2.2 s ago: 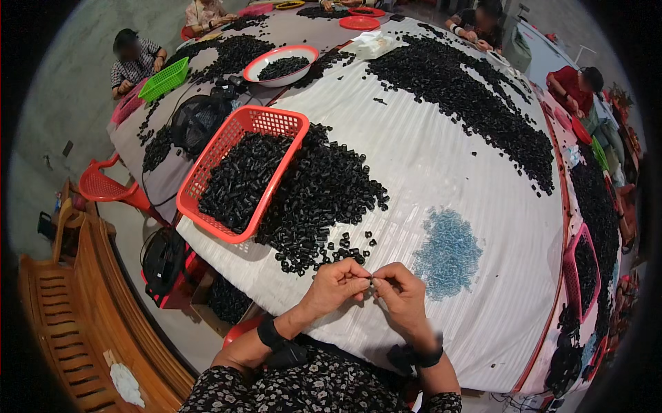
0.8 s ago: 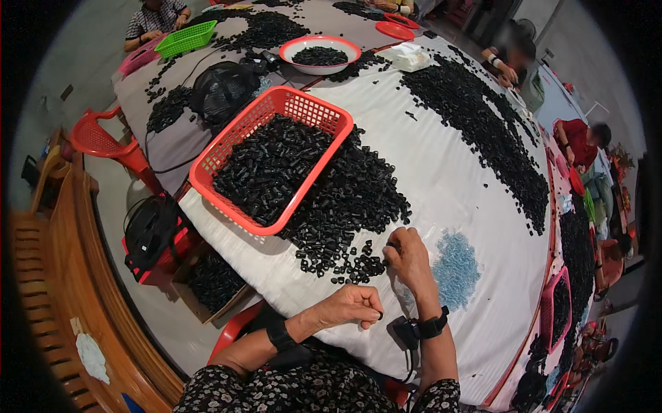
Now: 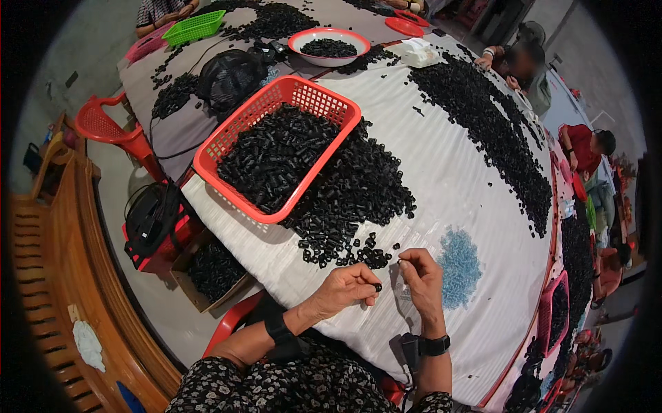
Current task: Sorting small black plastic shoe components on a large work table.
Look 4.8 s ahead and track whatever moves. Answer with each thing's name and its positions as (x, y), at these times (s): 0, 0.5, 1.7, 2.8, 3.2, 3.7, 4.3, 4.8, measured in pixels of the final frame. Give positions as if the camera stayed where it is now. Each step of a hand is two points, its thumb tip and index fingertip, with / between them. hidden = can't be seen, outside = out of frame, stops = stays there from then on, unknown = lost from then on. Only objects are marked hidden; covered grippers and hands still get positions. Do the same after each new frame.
small black plastic part: (378, 287) (378, 287) (355, 286) hidden hidden (354, 280) (288, 200) hidden
tiny clear blue insert: (399, 261) (383, 285) hidden hidden hidden hidden hidden hidden
left hand: (372, 289)/(377, 285) (371, 287)/(376, 284) (370, 288)/(363, 289) (364, 285)/(362, 287) (364, 287)/(357, 293) (351, 281)/(360, 274) (297, 201)/(290, 196) (301, 191)/(299, 177)
right hand: (406, 262)/(404, 257) (386, 287)/(387, 282) (362, 298)/(368, 282) (363, 293)/(368, 278) (364, 294)/(368, 280) (378, 289)/(383, 278) (403, 277)/(406, 275) (415, 270)/(417, 266)

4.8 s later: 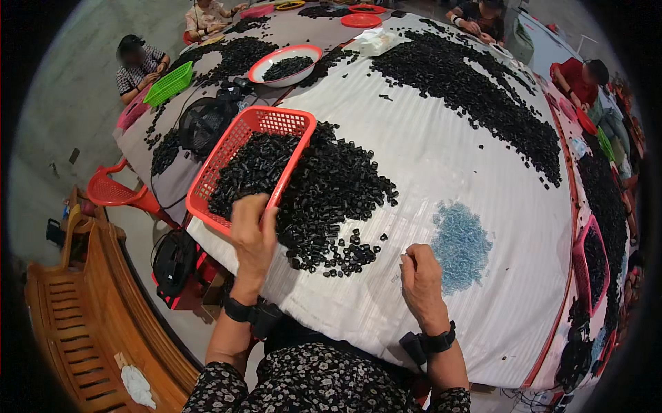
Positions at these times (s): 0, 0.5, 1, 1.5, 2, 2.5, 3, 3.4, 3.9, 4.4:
small black plastic part: hidden hidden hidden hidden hidden (356, 226) (369, 278) (376, 286) (373, 287) (370, 289)
tiny clear blue insert: (402, 256) (391, 264) (382, 273) (402, 259) (394, 262) (391, 268) (388, 275) (382, 282) (375, 285) hidden
left hand: (271, 207)/(264, 195) (387, 263)/(392, 270) (378, 276)/(376, 273) (378, 283)/(377, 280) (348, 240)/(357, 237) (350, 232)/(351, 226) (363, 278)/(370, 275) (371, 285)/(376, 283) (370, 286)/(376, 285) (364, 285)/(370, 287)
right hand: (409, 257)/(410, 253) (394, 266)/(393, 263) (385, 271)/(388, 276) (404, 259)/(405, 258) (395, 263)/(397, 263) (361, 340)/(366, 336) (389, 274)/(391, 272) (385, 283)/(388, 281) (378, 289)/(380, 283) (378, 287)/(377, 283)

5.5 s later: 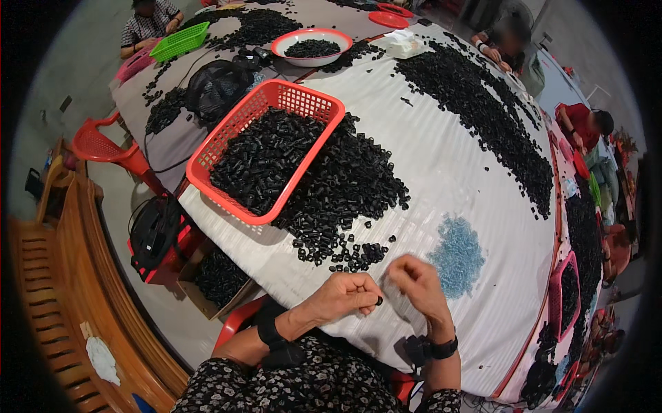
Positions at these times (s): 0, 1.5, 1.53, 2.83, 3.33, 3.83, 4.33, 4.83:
small black plastic part: (379, 300) (369, 283) (369, 283) (350, 283) (365, 273) (364, 285) (363, 284) (358, 276)
left hand: (374, 297)/(377, 299) (363, 282)/(367, 281) (363, 282)/(367, 281) (362, 282)/(357, 286) (360, 274)/(362, 274) (362, 284)/(359, 287) (359, 283)/(358, 284) (359, 280)/(354, 284)
right hand: (392, 273)/(391, 272) (377, 283)/(375, 279) (376, 283)/(375, 279) (361, 291)/(363, 279) (370, 273)/(367, 269) (371, 287)/(372, 287) (370, 283)/(370, 283) (364, 289)/(363, 275)

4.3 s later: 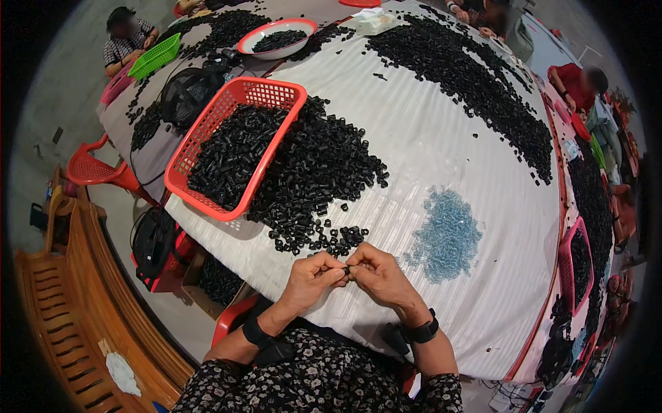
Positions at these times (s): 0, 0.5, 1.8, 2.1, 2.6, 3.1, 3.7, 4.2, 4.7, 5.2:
small black plastic part: (346, 271) (340, 262) (322, 253) (302, 238) hidden hidden hidden hidden hidden hidden
small black plastic part: hidden hidden hidden hidden hidden hidden hidden (363, 227) (347, 231) (357, 244)
tiny clear blue insert: hidden hidden hidden hidden (385, 248) (384, 241) (388, 236) (376, 237) (358, 227) (363, 241)
left hand: (342, 269)/(342, 271) (344, 267)/(339, 271) (318, 254)/(320, 255) (298, 239)/(299, 236) (230, 183)/(217, 166) (342, 232)/(349, 229) (360, 228)/(357, 225) (361, 232)/(360, 226) (339, 231)/(346, 229) (349, 246)/(353, 242)
right hand: (353, 269)/(353, 269) (348, 275)/(344, 261) (397, 261)/(402, 258) (390, 268)/(396, 266) (388, 250)/(395, 248) (386, 245)/(389, 240) (390, 241)/(393, 237) (379, 242)/(381, 237) (364, 225)/(364, 217) (366, 242)/(369, 237)

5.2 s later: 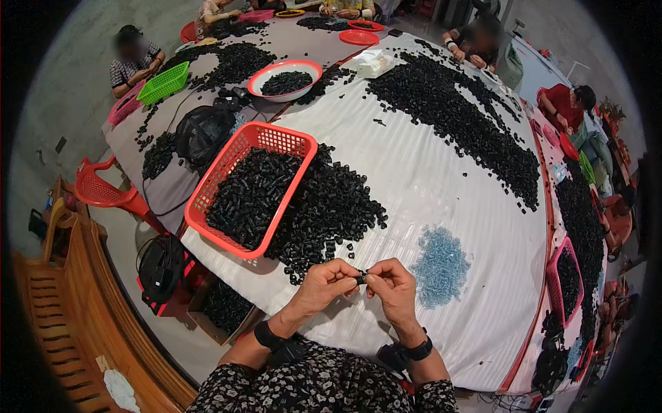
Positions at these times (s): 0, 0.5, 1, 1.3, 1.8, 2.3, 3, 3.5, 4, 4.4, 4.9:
small black plastic part: (361, 279) (363, 281) (364, 281) (361, 280) (363, 280) (364, 285) (362, 287) (362, 290) (357, 302) stops
left hand: (355, 280)/(358, 277) (358, 283)/(362, 279) (358, 285)/(361, 278) (359, 285)/(360, 278) (359, 284)/(364, 278) (361, 288)/(364, 285) (359, 288)/(361, 289) (360, 291)/(359, 292) (353, 300)/(355, 301) (350, 306)/(353, 306) (351, 305)/(354, 304)
right hand: (369, 277)/(371, 272) (374, 279)/(377, 276) (377, 280)/(378, 277) (370, 285)/(371, 280) (377, 279)/(377, 274) (371, 283)/(372, 282) (371, 289)/(369, 285) (367, 295)/(365, 292) (413, 287)/(412, 284) (395, 287)/(396, 283) (386, 291)/(389, 288)

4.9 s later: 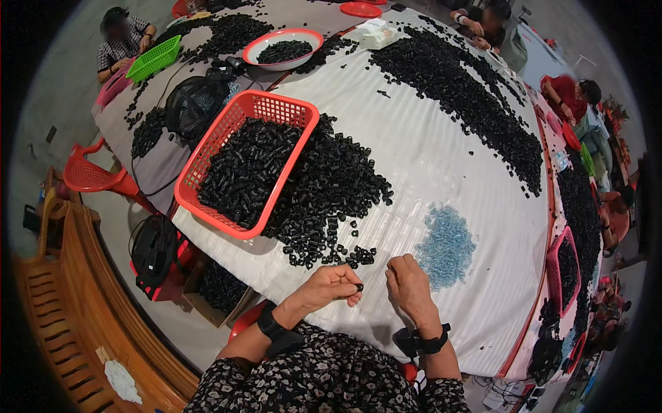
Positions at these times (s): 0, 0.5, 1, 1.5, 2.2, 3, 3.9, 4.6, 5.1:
small black plastic part: (360, 287) (361, 286) (361, 283) (360, 276) (365, 275) (347, 277) (332, 235) hidden hidden
left hand: (355, 287)/(359, 286) (356, 286)/(359, 286) (357, 283)/(359, 283) (355, 277)/(359, 274) (359, 276)/(363, 274) (360, 279)/(357, 281) (329, 241)/(330, 232) (253, 191)/(247, 184) (300, 219)/(303, 214)
right hand: (391, 272)/(395, 269) (381, 259)/(380, 254) (368, 267)/(365, 260) (377, 267)/(377, 265) (373, 276)/(370, 269) (360, 290)/(361, 273) (419, 276)/(419, 272) (400, 274)/(403, 268) (393, 272)/(399, 275)

